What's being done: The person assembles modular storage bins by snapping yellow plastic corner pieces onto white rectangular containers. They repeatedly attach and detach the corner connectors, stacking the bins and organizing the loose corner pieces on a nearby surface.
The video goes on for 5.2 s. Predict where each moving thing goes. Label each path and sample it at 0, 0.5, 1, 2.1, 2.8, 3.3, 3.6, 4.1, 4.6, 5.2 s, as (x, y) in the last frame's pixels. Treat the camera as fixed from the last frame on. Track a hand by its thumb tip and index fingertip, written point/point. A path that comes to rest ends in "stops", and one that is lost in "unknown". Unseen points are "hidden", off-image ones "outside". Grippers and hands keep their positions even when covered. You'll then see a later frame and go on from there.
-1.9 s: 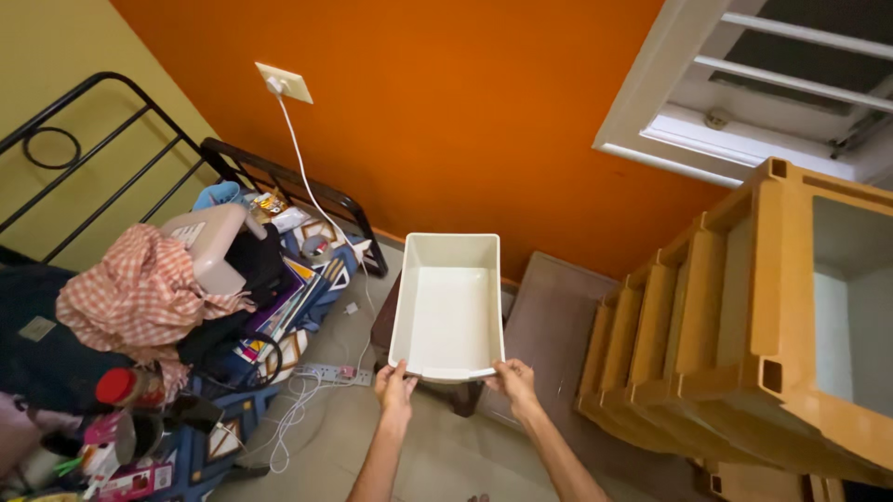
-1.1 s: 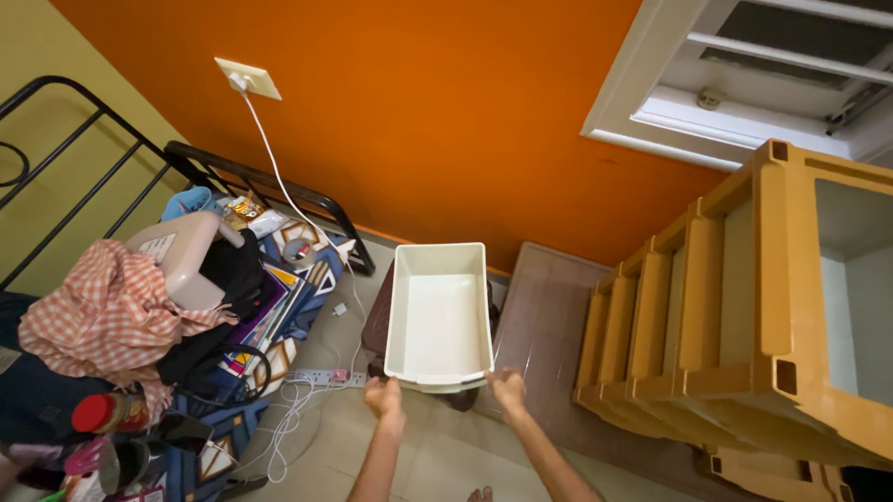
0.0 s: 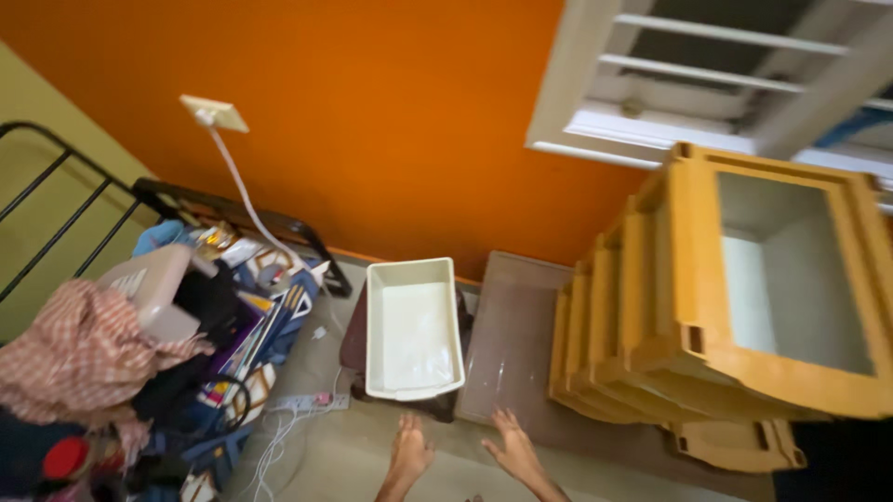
yellow rectangular plastic frame: (788, 272) (788, 272) (788, 272) (791, 275) (823, 283) (791, 277) (789, 279) (844, 292) (820, 282) (817, 279)
left hand: (436, 439)/(417, 408) (564, 389)/(556, 359) (827, 454)/(844, 435) (881, 404)/outside outside (855, 398)/outside (855, 393)/(885, 390) (829, 401)/(878, 368) (644, 342)/(639, 306) (624, 337)/(637, 299)
right hand: (480, 441)/(490, 408) (648, 432)/(664, 410) (859, 422)/(892, 409) (848, 393)/(863, 362) (835, 386)/(846, 352) (839, 386)/(823, 370) (860, 392)/(831, 365) (836, 383)/(822, 361) (756, 391)/(802, 344) (761, 401)/(795, 344)

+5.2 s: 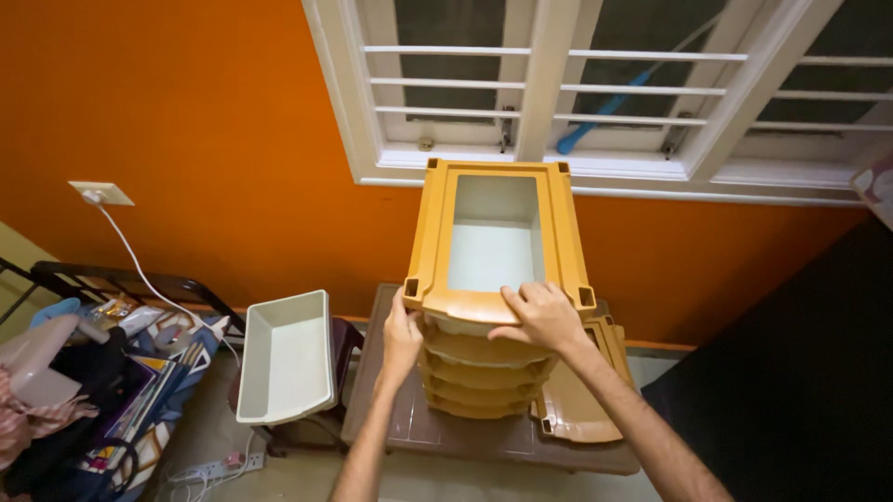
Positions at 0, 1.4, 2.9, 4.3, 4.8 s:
yellow rectangular plastic frame: (498, 237) (501, 237) (501, 235) (604, 150) (551, 211)
left hand: (408, 316)/(407, 282) (409, 322)/(405, 288) (409, 322)/(405, 289) (411, 317)/(408, 290) (438, 267)/(448, 262)
right hand: (492, 339)/(509, 291) (497, 333)/(510, 286) (498, 327)/(511, 282) (674, 254)/(639, 240) (573, 316)/(592, 267)

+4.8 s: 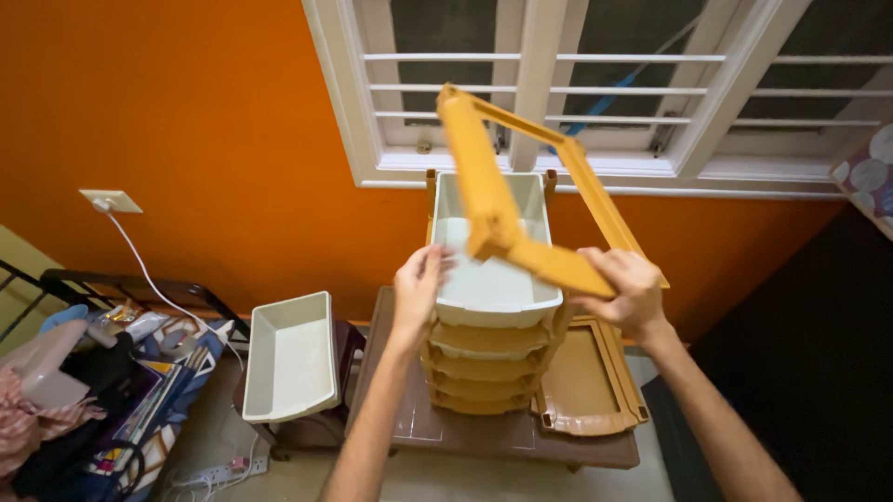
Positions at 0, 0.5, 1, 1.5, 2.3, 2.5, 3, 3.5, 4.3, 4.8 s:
yellow rectangular plastic frame: (544, 195) (540, 197) (553, 192) (657, 268) (750, 355) (699, 346) (634, 355) (618, 359) (614, 359) (622, 358)
left hand: (436, 252)/(446, 247) (480, 280)/(479, 254) (473, 306)/(472, 270) (556, 377)/(558, 336) (671, 434)/(658, 414) (636, 423)/(623, 402) (591, 418)/(580, 405) (587, 418)/(570, 409) (583, 412)/(568, 403) (597, 410)/(582, 398)
right hand: (565, 296)/(584, 249) (562, 323)/(574, 271) (652, 307)/(693, 280) (677, 439)/(673, 415) (763, 478)/(753, 467) (773, 454)/(749, 444) (712, 418)/(716, 415) (687, 410)/(692, 405) (676, 407)/(679, 405) (676, 407)/(683, 410)

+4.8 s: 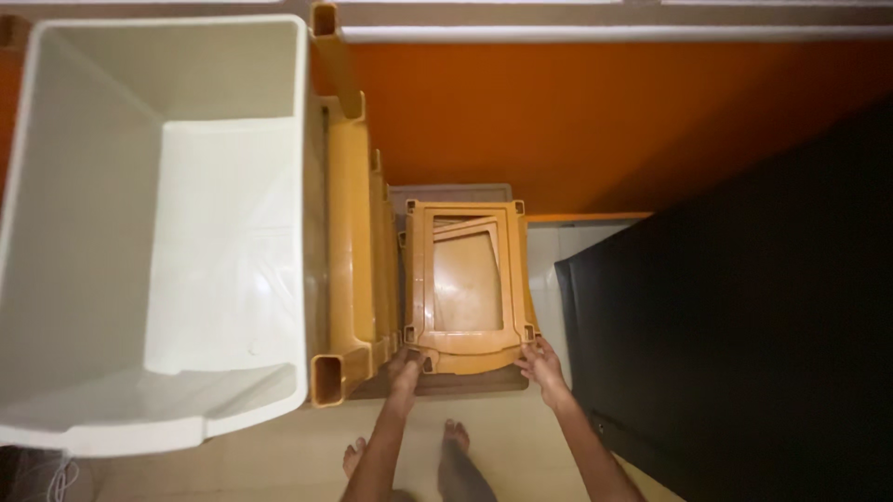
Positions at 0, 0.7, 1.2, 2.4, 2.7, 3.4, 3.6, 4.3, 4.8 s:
yellow plastic corner post: (13, 35) (13, 35) (13, 35) (13, 35) (13, 35) outside (4, 20) outside outside
left hand: (426, 347)/(414, 331) (265, 439)/(255, 413) (49, 501)/(42, 479) outside outside (113, 123)/(84, 86) (84, 135)/(51, 90) (108, 134)/(72, 94) (118, 133)/(92, 98)
right hand: (522, 340)/(536, 334) (429, 393)/(433, 379) (314, 399)/(347, 357) outside outside (3, 47)/outside outside outside outside

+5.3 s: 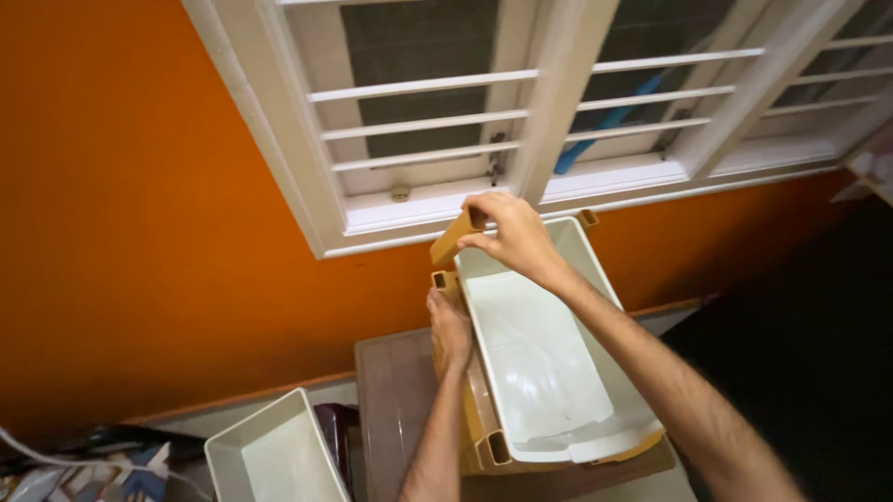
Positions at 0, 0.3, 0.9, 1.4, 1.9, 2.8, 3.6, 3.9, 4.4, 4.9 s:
yellow plastic corner post: (455, 237) (534, 245) (867, 261) outside outside outside stops
left hand: (445, 300)/(434, 291) (441, 302)/(431, 284) (774, 233)/(764, 218) outside outside outside (583, 231)/(575, 210) (586, 223)/(585, 201) (590, 216)/(588, 201) (597, 206)/(600, 186)
right hand: (458, 244)/(465, 208) (560, 254)/(568, 223) outside outside outside outside (627, 231)/(631, 214) (601, 234)/(609, 211) (580, 233)/(576, 206) (583, 226)/(578, 205)

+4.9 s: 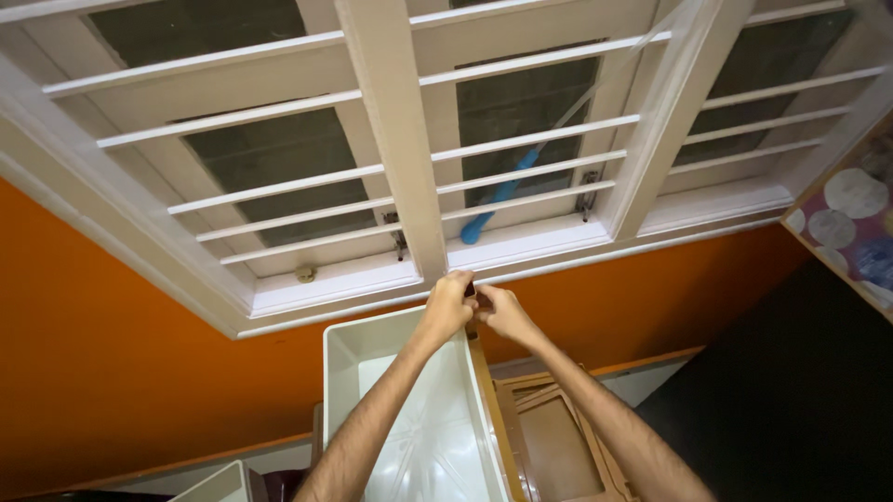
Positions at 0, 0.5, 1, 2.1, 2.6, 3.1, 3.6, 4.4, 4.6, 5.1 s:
yellow plastic corner post: (470, 303) (469, 295) (541, 329) hidden hidden hidden hidden hidden hidden hidden
left hand: (469, 301)/(471, 280) (464, 267)/(449, 259) (548, 334)/(535, 294) outside outside outside outside outside outside outside
right hand: (475, 314)/(469, 292) (483, 320)/(487, 301) (554, 351)/(560, 343) outside unknown

